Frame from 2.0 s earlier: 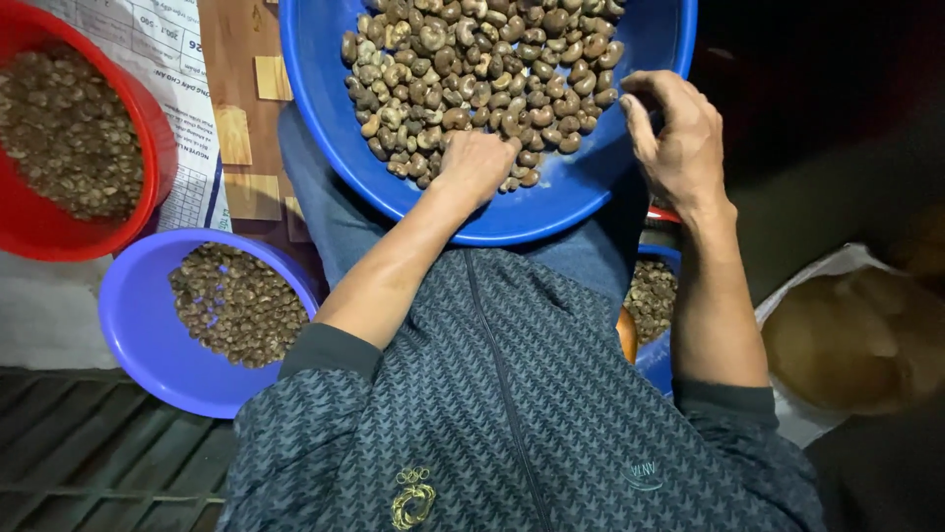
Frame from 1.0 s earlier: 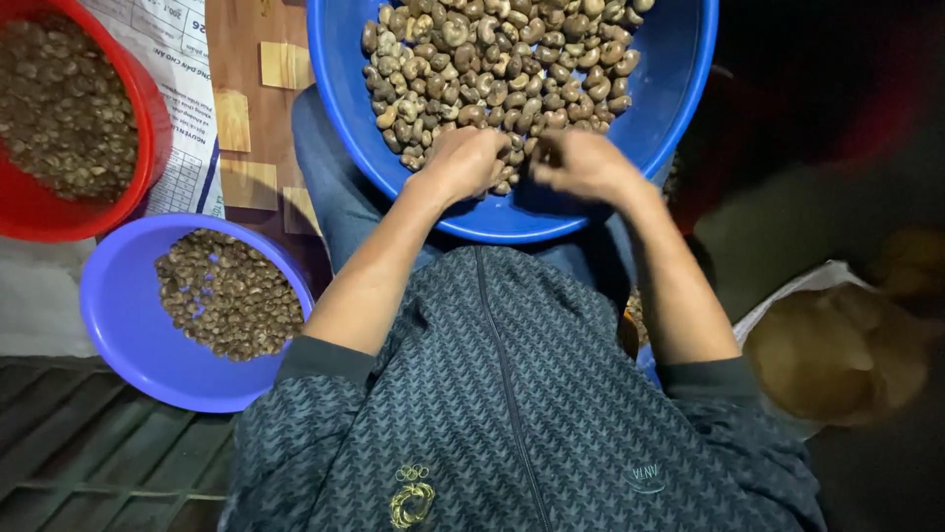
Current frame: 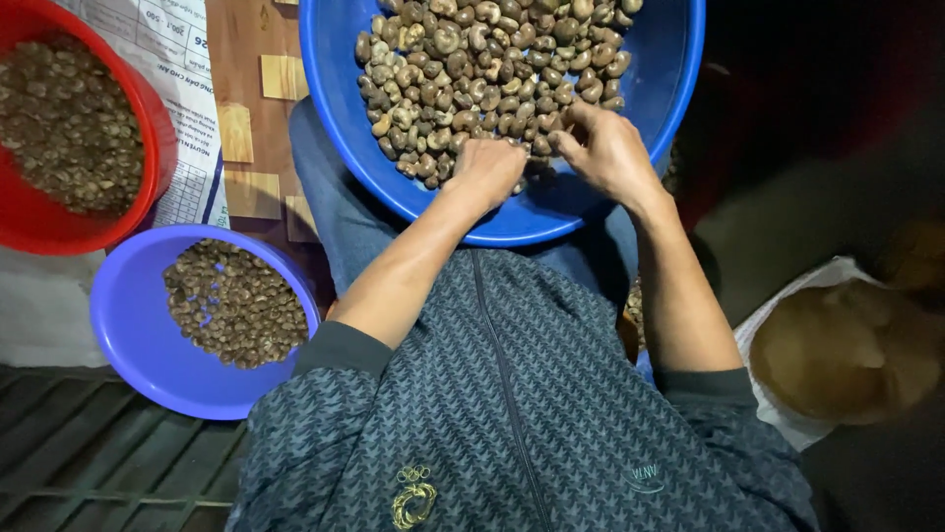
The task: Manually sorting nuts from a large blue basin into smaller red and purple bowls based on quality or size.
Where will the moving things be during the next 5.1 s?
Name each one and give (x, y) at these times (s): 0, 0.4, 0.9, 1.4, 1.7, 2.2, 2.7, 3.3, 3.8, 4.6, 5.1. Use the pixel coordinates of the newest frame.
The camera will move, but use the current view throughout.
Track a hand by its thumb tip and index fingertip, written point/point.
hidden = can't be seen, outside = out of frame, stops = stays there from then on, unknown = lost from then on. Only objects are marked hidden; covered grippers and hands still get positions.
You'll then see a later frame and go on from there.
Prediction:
handful of raw cashew nuts: hidden hidden (471, 153) hidden hidden hidden hidden hidden hidden hidden (439, 146)
left hand: (498, 165)/(495, 181) (490, 146)/(488, 141) (488, 111)/(490, 139) (484, 176)/(478, 170) (485, 187)/(483, 174) (484, 172)/(479, 164) (490, 175)/(485, 188) (483, 178)/(486, 161) (505, 168)/(504, 160) (496, 172)/(498, 168) (461, 128)/(466, 137)
right hand: (562, 142)/(567, 138) (535, 186)/(533, 161) (525, 183)/(527, 156) (535, 174)/(537, 173) (552, 164)/(559, 147) (535, 174)/(537, 175) (666, 87)/(630, 64) (561, 141)/(567, 141) (556, 134)/(563, 121) (537, 136)/(517, 98) (490, 183)/(492, 175)

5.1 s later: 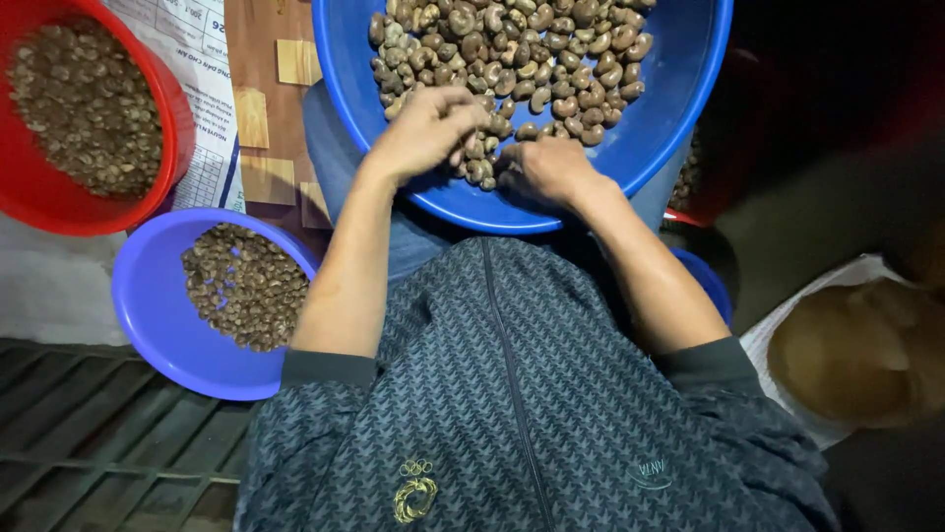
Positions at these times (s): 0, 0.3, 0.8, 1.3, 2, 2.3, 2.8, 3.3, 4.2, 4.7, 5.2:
handful of raw cashew nuts: (461, 133) hidden hidden hidden (456, 123) (458, 131) hidden hidden (441, 117) stops
left hand: (483, 115)/(488, 125) (476, 147)/(473, 149) (471, 157)/(464, 158) (463, 150)/(465, 166) (465, 103)/(479, 107) (483, 132)/(482, 140) (493, 184)/(496, 172) (498, 134)/(494, 132) (450, 77)/(472, 69) (472, 86)/(473, 85) (461, 80)/(461, 81)
right hand: (509, 174)/(511, 165) (513, 168)/(515, 156) (504, 170)/(492, 149) (564, 135)/(546, 125) (501, 177)/(497, 165) (549, 160)/(547, 154) (546, 158)/(543, 146) (545, 152)/(533, 131) (509, 161)/(489, 140) (460, 172)/(462, 123) (456, 182)/(464, 163)

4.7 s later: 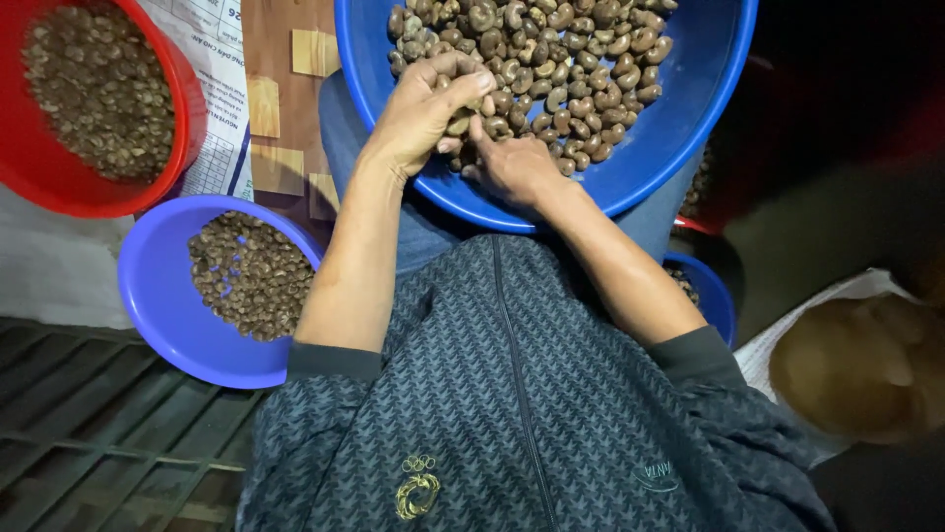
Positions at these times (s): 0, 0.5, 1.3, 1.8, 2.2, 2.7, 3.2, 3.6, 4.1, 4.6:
handful of raw cashew nuts: (461, 118) (458, 117) (552, 130) (685, 178) (678, 292) hidden hidden hidden hidden hidden
left hand: (487, 82)/(488, 80) (475, 75)/(475, 76) (586, 114)/(584, 103) (533, 100)/(539, 94) (483, 153)/(487, 142) (469, 155)/(468, 151) (503, 160)/(503, 166) (514, 159)/(515, 167) (503, 150)/(491, 137) (454, 86)/(474, 77)
right hand: (470, 168)/(474, 119) (465, 178)/(473, 159) (572, 74)/(540, 100) (732, 136)/(679, 134) (704, 272)/(682, 268) (679, 301)/(690, 311) (704, 125)/(718, 94) (558, 156)/(561, 126) (520, 182)/(517, 172) (537, 175)/(528, 159)

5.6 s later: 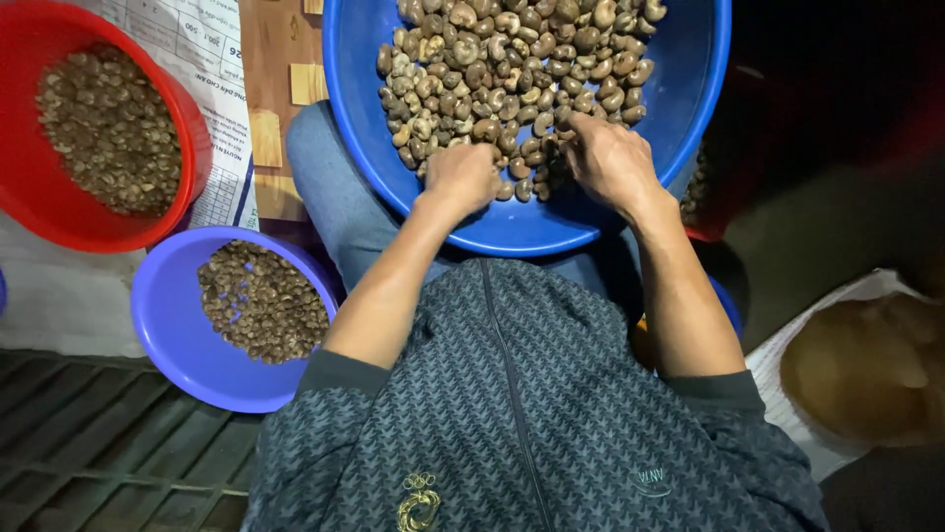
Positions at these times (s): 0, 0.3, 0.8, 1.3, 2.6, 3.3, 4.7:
handful of raw cashew nuts: (446, 147) (448, 151) hidden hidden hidden hidden (443, 128)
left hand: (486, 184)/(487, 174) (458, 133)/(469, 135) (479, 157)/(475, 162) (462, 166)/(459, 171) (474, 135)/(477, 129) (481, 176)/(483, 169) (439, 88)/(463, 88)
right hand: (572, 149)/(575, 141) (543, 159)/(544, 147) (533, 169)/(527, 148) (505, 163)/(502, 158) (502, 180)/(495, 158) (545, 157)/(541, 137) (506, 134)/(483, 122)

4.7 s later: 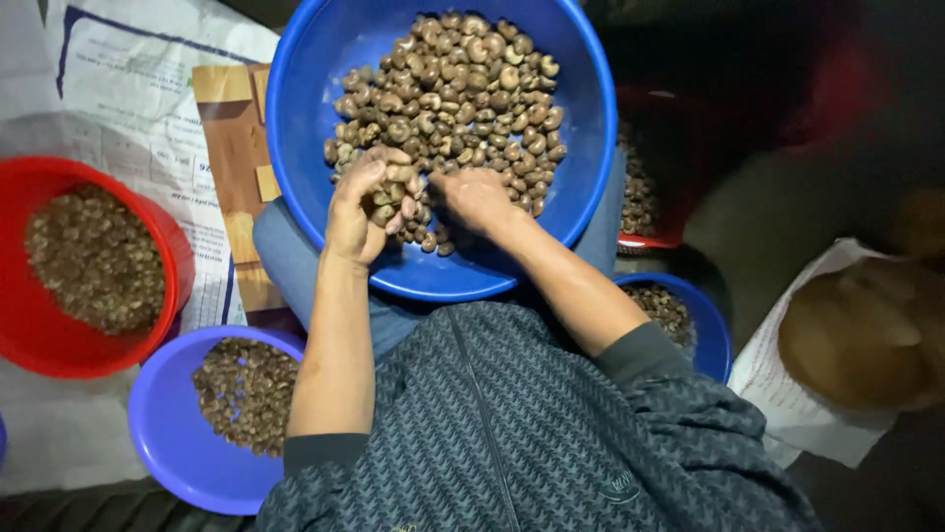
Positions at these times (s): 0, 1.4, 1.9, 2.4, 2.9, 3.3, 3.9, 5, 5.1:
handful of raw cashew nuts: (388, 194) (454, 194) (611, 201) (649, 315) hidden hidden hidden hidden hidden
left hand: (378, 162)/(400, 158) (444, 160)/(444, 148) (414, 175)/(421, 170) (422, 197)/(426, 191) (422, 202)/(426, 197) (416, 215)/(414, 210) (410, 219)/(409, 214) (398, 206)/(414, 194) (406, 204)/(412, 200)
right hand: (455, 187)/(435, 180) (450, 141)/(437, 166) (610, 160)/(586, 174) (648, 287)/(646, 293) (653, 325)/(652, 322) (668, 293)/(687, 286) (501, 166)/(492, 149) (498, 157)/(481, 141) (485, 152)/(484, 146)

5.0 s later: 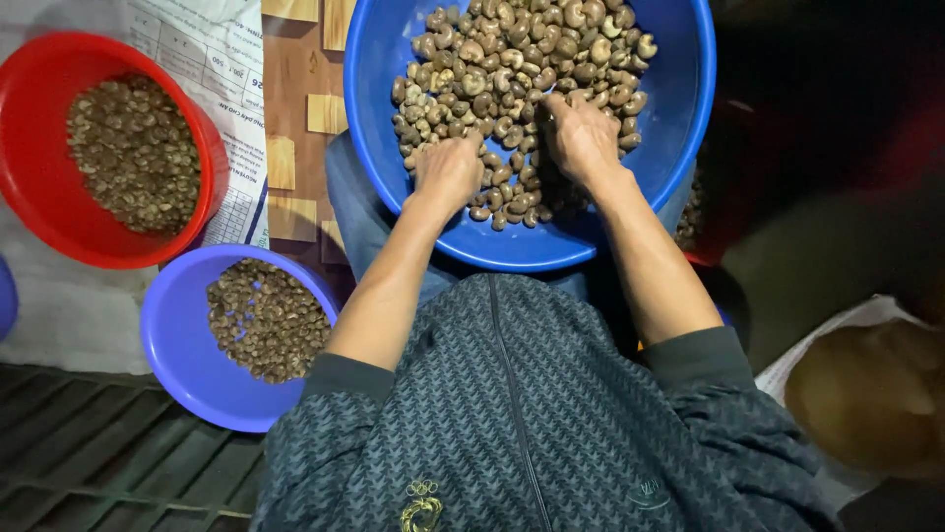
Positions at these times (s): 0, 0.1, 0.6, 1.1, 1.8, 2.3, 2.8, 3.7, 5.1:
left hand: (453, 159)/(470, 150) (461, 159)/(468, 156) (470, 163)/(463, 157) (479, 163)/(472, 158) (466, 152)/(480, 156) (472, 153)/(479, 157) (483, 202)/(476, 199) (464, 129)/(460, 134) (472, 204)/(466, 202)
right hand: (567, 125)/(553, 106) (555, 118)/(554, 112) (512, 147)/(522, 138) (506, 170)/(490, 155) (515, 178)/(497, 161) (540, 186)/(524, 168) (544, 196)/(540, 180) (552, 173)/(556, 162) (539, 193)/(540, 181)

